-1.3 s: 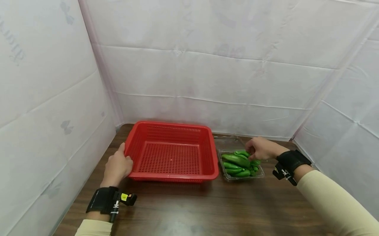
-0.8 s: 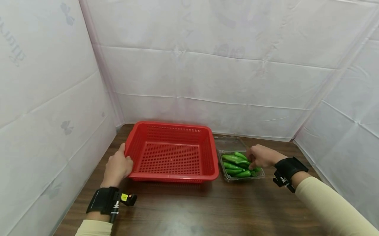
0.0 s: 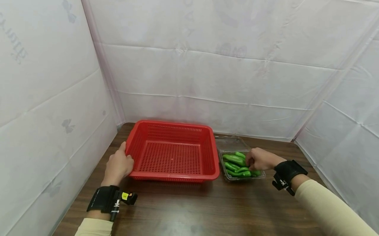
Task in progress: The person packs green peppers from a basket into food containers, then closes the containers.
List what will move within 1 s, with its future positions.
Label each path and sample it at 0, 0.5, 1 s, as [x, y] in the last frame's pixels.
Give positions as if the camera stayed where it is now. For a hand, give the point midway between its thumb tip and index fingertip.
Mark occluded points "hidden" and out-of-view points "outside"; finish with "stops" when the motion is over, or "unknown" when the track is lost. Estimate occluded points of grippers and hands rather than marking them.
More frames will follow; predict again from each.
right hand: [244, 169] [244, 170] [225, 151]

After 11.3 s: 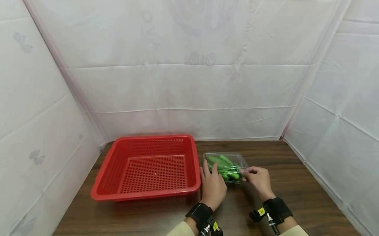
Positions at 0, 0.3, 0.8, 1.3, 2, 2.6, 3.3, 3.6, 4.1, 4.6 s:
left hand: [214, 170] [214, 171] [214, 172] [215, 174] [216, 174] [214, 173] [217, 174] [214, 172] [205, 169] [201, 169]
right hand: [238, 173] [239, 175] [237, 174] [241, 175] [240, 177] stops

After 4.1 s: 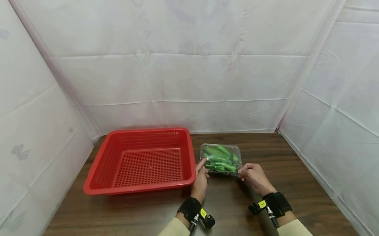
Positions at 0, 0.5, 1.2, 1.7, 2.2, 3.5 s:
left hand: [201, 162] [197, 162] [201, 165] [212, 170] [219, 171] [218, 167]

